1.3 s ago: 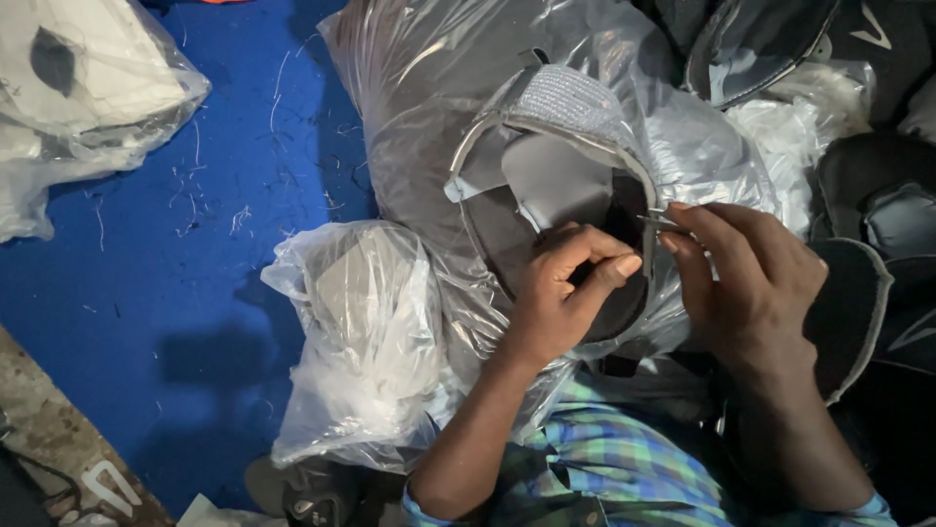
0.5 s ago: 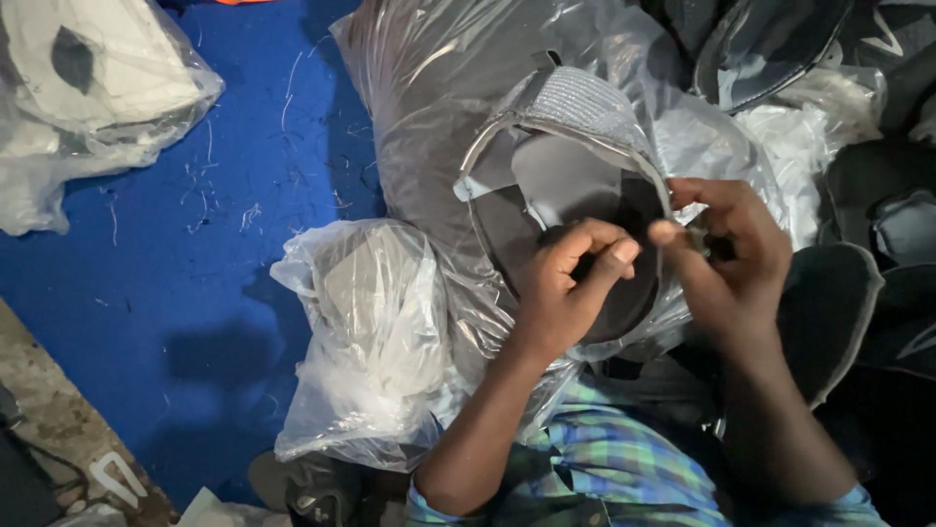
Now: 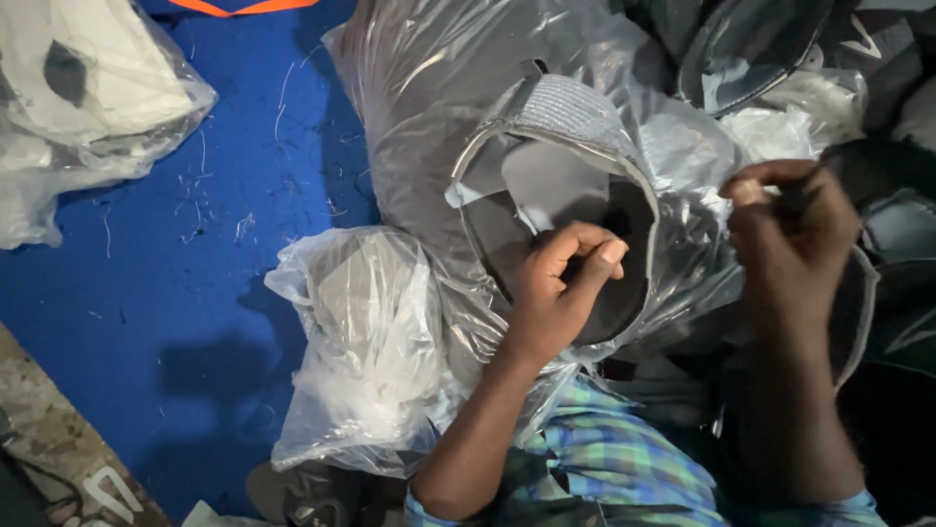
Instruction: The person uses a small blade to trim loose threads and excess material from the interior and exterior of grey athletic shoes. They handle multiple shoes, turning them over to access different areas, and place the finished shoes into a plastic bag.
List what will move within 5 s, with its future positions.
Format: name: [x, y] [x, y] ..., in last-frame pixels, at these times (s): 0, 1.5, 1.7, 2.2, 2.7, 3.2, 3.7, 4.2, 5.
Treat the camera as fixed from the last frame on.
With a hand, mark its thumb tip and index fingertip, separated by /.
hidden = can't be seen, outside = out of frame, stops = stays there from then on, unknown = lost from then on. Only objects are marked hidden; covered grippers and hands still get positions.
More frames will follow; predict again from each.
small thread snips with green handle: [782, 205] hidden [714, 228] [766, 207] [732, 205] [498, 236] [649, 218] [697, 233] [674, 231]
grey athletic shoe upper: [556, 202] [553, 203] [554, 207] [620, 206] [611, 213] [600, 203] [603, 195] [568, 199] [553, 184]
left hand: [616, 250]/[616, 254] [615, 253]/[613, 257] [619, 254]/[617, 259] [469, 253]/[424, 206] [470, 261]/[479, 266] [491, 276]/[498, 272] [364, 259]/[267, 242] [518, 244]/[470, 188] [490, 215]/[532, 218]
right hand: [763, 168]/[753, 195] [683, 221]/[684, 214] [698, 218]/[718, 171] [728, 181]/[738, 173] [692, 222]/[734, 174] [517, 257]/[494, 222] [623, 234]/[635, 194] [653, 229]/[656, 193] [627, 238]/[647, 226]

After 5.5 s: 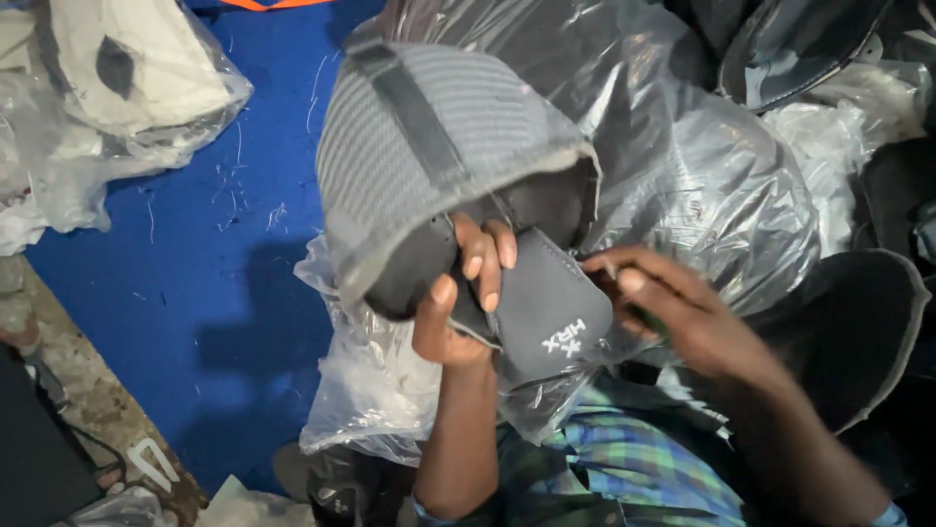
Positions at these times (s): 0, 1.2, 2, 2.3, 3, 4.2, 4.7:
small thread snips with green handle: [632, 300] [627, 289] [672, 278] [703, 254] [708, 263] hidden [749, 211]
grey athletic shoe upper: [468, 198] [512, 211] [508, 207] [514, 211] [563, 175] [598, 174] [622, 173]
left hand: [440, 283]/[462, 261] [474, 306]/[493, 260] [474, 300]/[495, 279] [464, 254]/[497, 229] [397, 321]/[468, 274] [518, 283]/[512, 271] [555, 322]/[529, 223]
right hand: [619, 279]/[590, 274] [599, 303]/[588, 268] [630, 269]/[617, 258] [646, 258]/[747, 137] [664, 251]/[680, 202] [708, 195]/[672, 186] [737, 203]/[715, 171]

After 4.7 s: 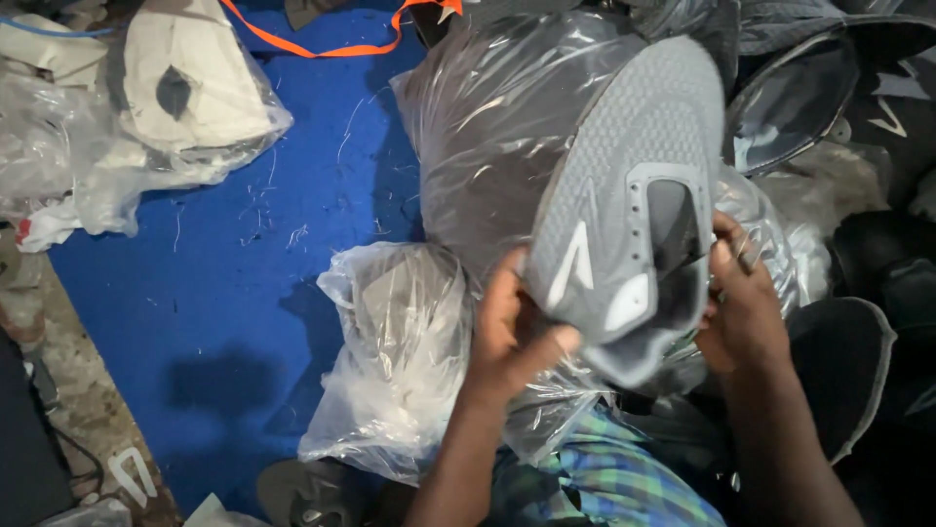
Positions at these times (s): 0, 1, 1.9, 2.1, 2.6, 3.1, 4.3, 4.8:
small thread snips with green handle: [734, 256] [717, 269] [712, 253] [709, 252] [606, 89] [621, 189] hidden hidden
grey athletic shoe upper: [626, 212] [588, 235] hidden hidden hidden hidden hidden hidden
grey athletic shoe upper: hidden hidden hidden hidden hidden outside [715, 70] [701, 95]
grey athletic shoe upper: hidden hidden hidden hidden hidden outside [488, 258] [473, 276]
grey athletic shoe upper: hidden hidden hidden hidden hidden hidden [364, 266] [349, 278]
left hand: [567, 335]/[545, 248] [539, 300]/[538, 265] [622, 268]/[591, 214] [704, 317]/[699, 264] [594, 268]/[594, 229] [535, 245]/[560, 192] [488, 335]/[476, 324] [479, 345]/[464, 340]
right hand: [724, 247]/[704, 221] [675, 263]/[673, 219] [683, 236]/[674, 214] [677, 239]/[666, 218] outside [649, 69]/[662, 85] [624, 249]/[616, 211] [637, 238]/[621, 209]

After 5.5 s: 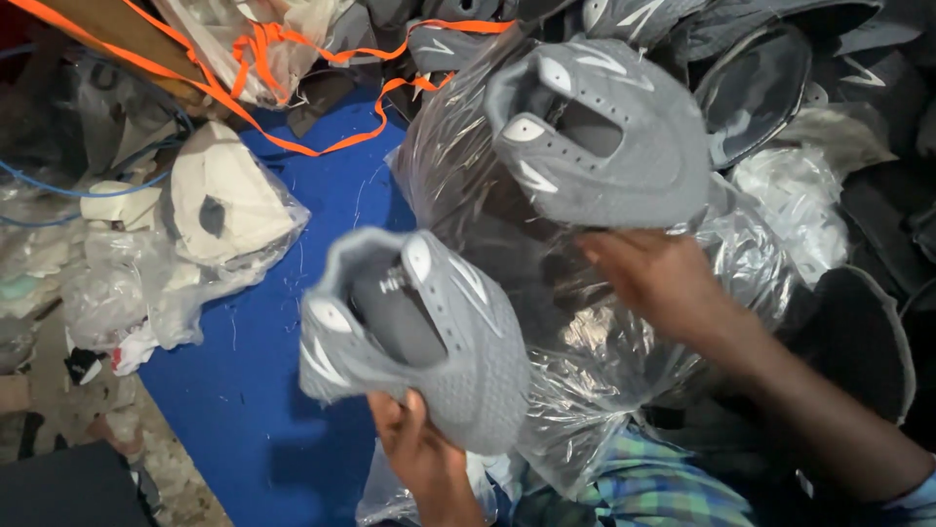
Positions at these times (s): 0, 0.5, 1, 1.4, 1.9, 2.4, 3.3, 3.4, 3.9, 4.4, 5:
small thread snips with green handle: hidden hidden hidden [659, 291] [579, 308] [575, 310] [632, 275] [618, 267] [577, 313] [609, 246] [672, 244]
grey athletic shoe upper: [603, 135] [630, 136] [630, 136] [630, 136] [630, 136] [630, 136] [630, 136] [630, 136] [630, 136] [630, 136] [632, 74]
grey athletic shoe upper: [417, 337] [635, 174] [534, 161] [538, 183] [537, 182] [537, 185] [530, 190] [530, 190] [530, 190] [524, 185] [781, 105]
grey athletic shoe upper: [372, 330] [494, 344] [638, 360] [612, 402] [612, 402] [612, 402] [626, 447] [625, 442] [634, 449] [641, 455] [542, 364]
left hand: [423, 389]/[382, 351] [553, 251]/[518, 164] [549, 316]/[552, 303] [588, 339]/[549, 254] [595, 339]/[546, 250] [603, 344]/[544, 247] [604, 439]/[588, 396] [597, 450]/[583, 411] [620, 459]/[610, 429] [629, 498]/[632, 432] [479, 383]/[455, 345]
right hand: [601, 269]/[586, 240] [848, 203]/[856, 163] [716, 316]/[691, 283] [640, 340]/[627, 292] [606, 318]/[576, 287] [599, 328]/[571, 290] [607, 288]/[615, 244] [592, 285]/[603, 229] [604, 341]/[555, 305] [577, 257]/[601, 212] [821, 66]/[859, 37]

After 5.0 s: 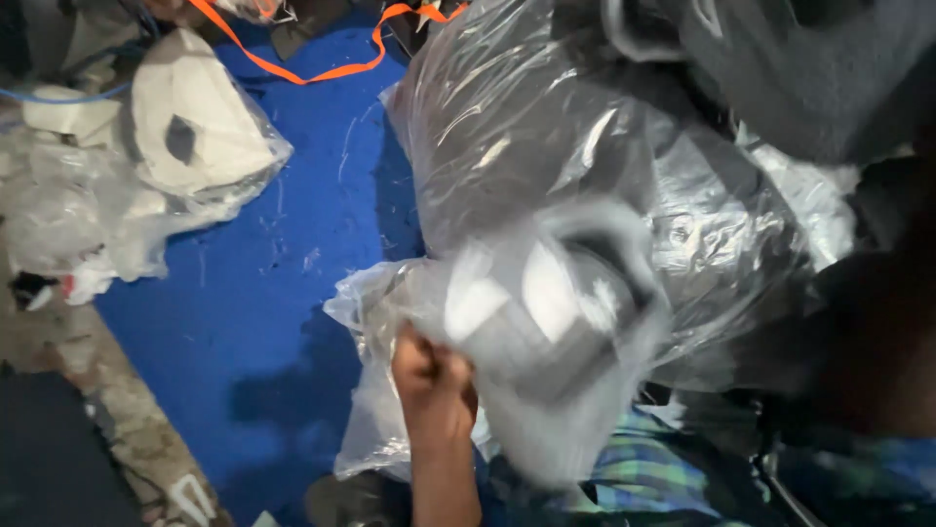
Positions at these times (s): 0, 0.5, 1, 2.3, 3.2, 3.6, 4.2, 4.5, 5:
small thread snips with green handle: [684, 215] [753, 215] [655, 247] [577, 254] [585, 254] [547, 258] [692, 226] [683, 236] [632, 213]
grey athletic shoe upper: [651, 29] [585, 83] stops
grey athletic shoe upper: [804, 73] [721, 103] stops
grey athletic shoe upper: [541, 334] [521, 214] [533, 208] [533, 208] [527, 213] [537, 204] [537, 212] [537, 212] [535, 220]
left hand: [474, 352]/[448, 313] [525, 283]/[435, 253] [575, 257]/[545, 214] [550, 257]/[548, 254] [458, 300]/[440, 285] [532, 280]/[529, 277] [476, 280]/[445, 251] [742, 451]/[715, 434] [602, 314]/[583, 272]
right hand: [853, 32]/[898, 1] [700, 200]/[721, 150] [617, 269]/[627, 196] [584, 275]/[574, 230] [578, 269]/[584, 236] [558, 272]/[552, 247] [649, 233]/[678, 192] [652, 238]/[659, 187] [618, 215]/[621, 199]

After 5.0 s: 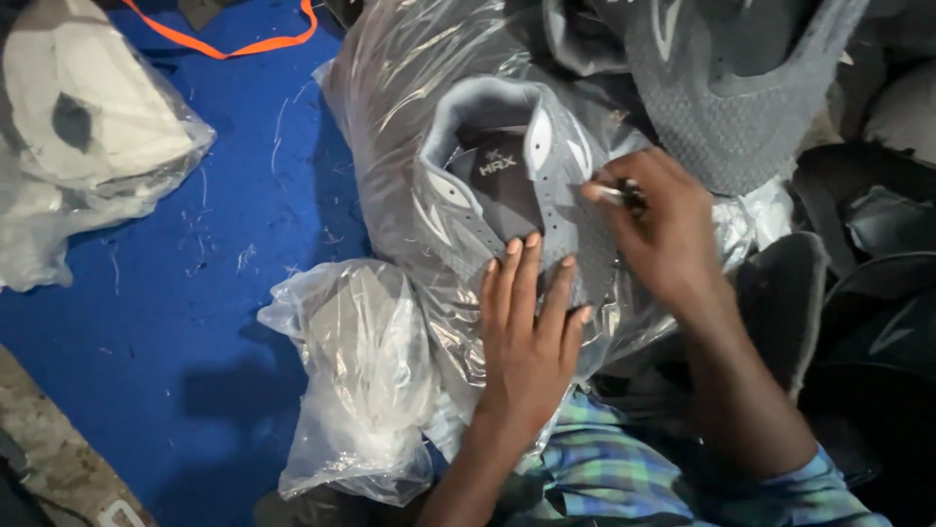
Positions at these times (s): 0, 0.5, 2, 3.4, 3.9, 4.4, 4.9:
small thread snips with green handle: [620, 195] [727, 199] [587, 235] [688, 223] [594, 269] [586, 272] [587, 275]
grey athletic shoe upper: [512, 198] [538, 187] [484, 226] [536, 232] [551, 232] stops
left hand: [581, 306]/[563, 260] [448, 240]/[406, 209] [558, 230]/[551, 225] [551, 296]/[532, 258] [545, 275]/[541, 268] [550, 278]/[544, 274] [554, 279]/[549, 277]
right hand: [604, 196]/[608, 178] [686, 186]/[703, 173] [592, 260]/[585, 221] [664, 230]/[688, 174] [605, 288]/[598, 252] [600, 293]/[591, 257] [599, 293]/[593, 261]

